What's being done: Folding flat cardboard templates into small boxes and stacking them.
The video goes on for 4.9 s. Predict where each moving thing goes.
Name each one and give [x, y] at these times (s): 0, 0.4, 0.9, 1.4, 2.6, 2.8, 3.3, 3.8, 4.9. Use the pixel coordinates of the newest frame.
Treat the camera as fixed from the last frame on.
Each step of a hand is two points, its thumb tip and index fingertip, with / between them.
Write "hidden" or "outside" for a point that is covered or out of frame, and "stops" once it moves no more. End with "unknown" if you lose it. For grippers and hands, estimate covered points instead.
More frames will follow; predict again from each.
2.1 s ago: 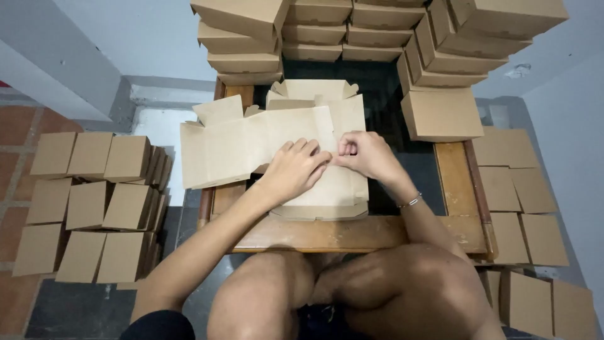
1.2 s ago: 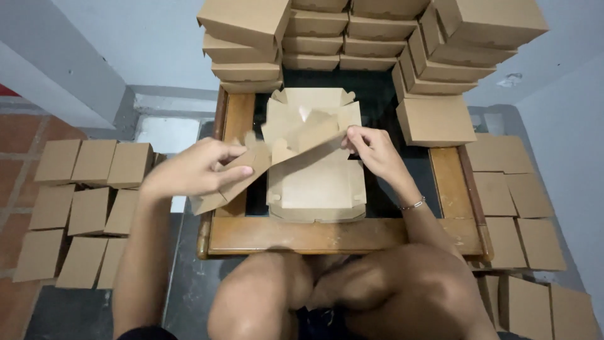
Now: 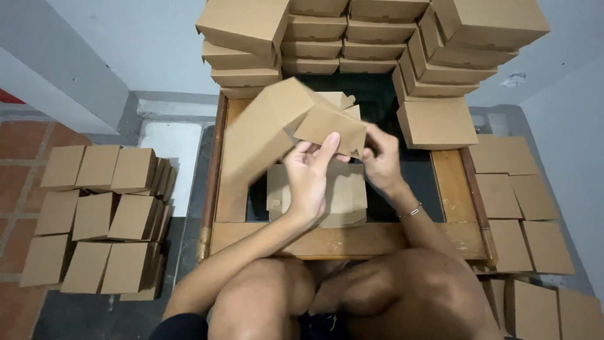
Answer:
brown cardboard box template: [288, 118] [294, 142] [279, 143] [279, 140] [285, 130] [282, 132] [279, 135] [284, 137] [331, 159]
left hand: [338, 133]/[336, 136] [330, 141]/[335, 147] [323, 149]/[328, 151] [328, 151]/[329, 149] [329, 153]/[330, 150] [328, 150]/[328, 149] [320, 150]/[329, 154] [324, 154]/[331, 154] [315, 153]/[327, 152]
right hand: [359, 154]/[343, 125] [347, 148]/[350, 121] [332, 148]/[333, 133] [333, 145]/[334, 131] [339, 141]/[349, 140] [334, 145]/[342, 137] [335, 151]/[344, 158] [340, 147]/[351, 159] [365, 123]/[357, 101]

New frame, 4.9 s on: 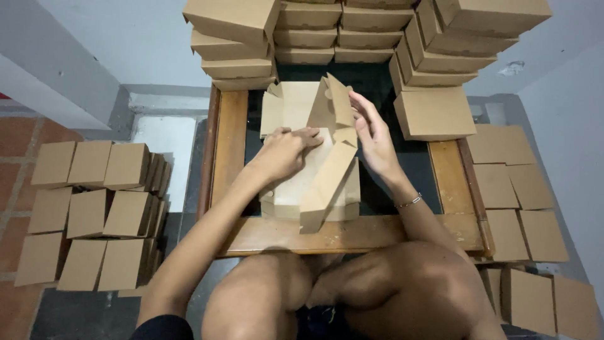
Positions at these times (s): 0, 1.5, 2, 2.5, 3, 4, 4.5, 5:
brown cardboard box template: [326, 151] [351, 160] [346, 163] [343, 165] [338, 175] [323, 167] [347, 153] [316, 154]
left hand: [309, 145]/[322, 144] [343, 115]/[348, 112] [342, 114]/[335, 101] [345, 116]/[338, 100] [341, 123]/[341, 106] [332, 107]/[332, 105] [367, 66]/[364, 57] [352, 112]/[344, 101]
right hand: [359, 114]/[351, 90] [351, 121]/[341, 95] [348, 120]/[336, 87] [352, 115]/[344, 73] [346, 120]/[354, 94] [338, 121]/[327, 93] [361, 56]/[383, 92] [346, 93]/[351, 116]

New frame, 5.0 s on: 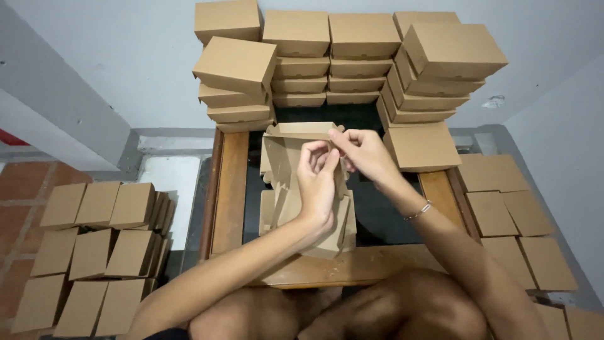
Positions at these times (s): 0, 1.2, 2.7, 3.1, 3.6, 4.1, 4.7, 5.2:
brown cardboard box template: [307, 189] [321, 165] [333, 184] [339, 188] [323, 168] [313, 144] [316, 154] [314, 142]
left hand: [337, 150]/[329, 141] [329, 149]/[323, 140] [342, 151]/[332, 139] [350, 160]/[344, 148] [307, 133]/[316, 132] [321, 135]/[325, 139] [321, 151]/[320, 148] [333, 145]/[332, 142]
right hand: [332, 134]/[338, 153] [332, 143]/[340, 140] [337, 141]/[340, 128] [331, 150]/[334, 141] [343, 153]/[339, 139] [337, 159]/[342, 122] [338, 153]/[339, 134] [340, 149]/[350, 141]

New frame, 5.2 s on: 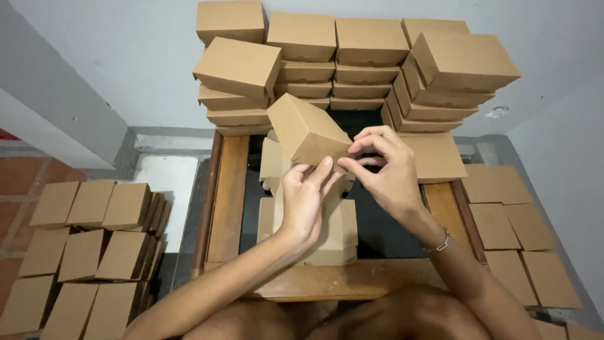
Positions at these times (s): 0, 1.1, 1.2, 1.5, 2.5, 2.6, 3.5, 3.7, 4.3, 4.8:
brown cardboard box template: [313, 151] [318, 162] [316, 162] [319, 154] [313, 177] [310, 179] [299, 178] [297, 181] [290, 174] [269, 167]
left hand: [333, 155]/[332, 151] [332, 161]/[332, 163] [331, 162]/[331, 164] [341, 159]/[342, 168] [326, 214]/[331, 196] [339, 198]/[344, 191] [330, 170]/[323, 153] [334, 170]/[327, 154] [310, 154]/[299, 144] [323, 198]/[323, 178]
right hand: [340, 159]/[350, 151] [349, 152]/[350, 144] [347, 152]/[348, 146] [364, 145]/[361, 161] [338, 163]/[332, 141] [335, 168]/[332, 142] [323, 169]/[323, 148] [328, 167]/[325, 145] [335, 167]/[331, 151] [334, 165]/[335, 158]

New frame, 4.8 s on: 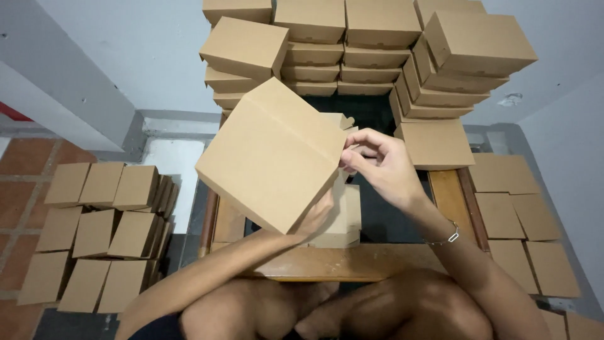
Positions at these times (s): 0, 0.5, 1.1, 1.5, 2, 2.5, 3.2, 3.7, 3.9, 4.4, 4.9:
brown cardboard box template: [274, 154] [294, 154] [310, 150] [316, 157] [313, 158] [305, 162] [303, 168] [305, 172] [301, 162] [284, 163] [298, 161]
left hand: [327, 186]/[328, 167] [333, 174]/[324, 150] [344, 159]/[335, 149] [349, 156]/[336, 146] [346, 162]/[333, 149] [346, 170]/[332, 150] [345, 155]/[323, 149] [337, 164]/[331, 150] [337, 178]/[332, 166] [318, 182]/[320, 196] [319, 199]/[313, 198]
right hand: [339, 154]/[341, 147] [342, 153]/[349, 154] [342, 150]/[348, 149] [346, 146]/[352, 145] [345, 149]/[355, 143] [338, 157]/[343, 147] [341, 159]/[340, 154] [342, 163]/[344, 144] [351, 147]/[348, 145] [318, 203]/[325, 157] [322, 212]/[326, 174]

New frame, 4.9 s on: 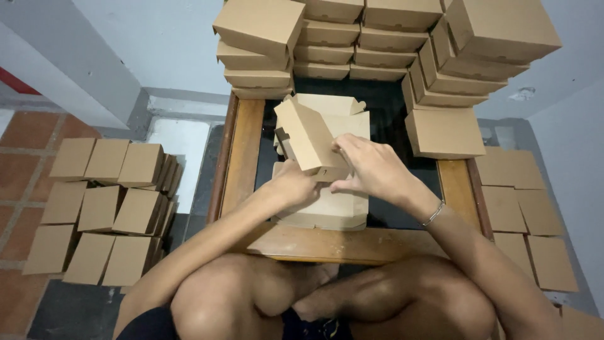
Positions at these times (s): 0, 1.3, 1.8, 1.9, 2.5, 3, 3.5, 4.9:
brown cardboard box template: [309, 140] [321, 108] [323, 130] [323, 139] [318, 144] [319, 146] [315, 131] [333, 148]
left hand: [327, 179]/[321, 178] [341, 68]/[342, 72] [358, 113]/[355, 114] [355, 118]/[350, 118] [351, 129]/[349, 127] [352, 130]/[349, 130] [376, 161]/[351, 110] [349, 128]/[347, 124]
right hand: [330, 192]/[336, 154] [364, 86]/[361, 75] [365, 116]/[373, 102] [359, 122]/[368, 109] [365, 119]/[363, 118] [361, 121]/[363, 118] [367, 113]/[369, 106] [363, 120]/[362, 115]

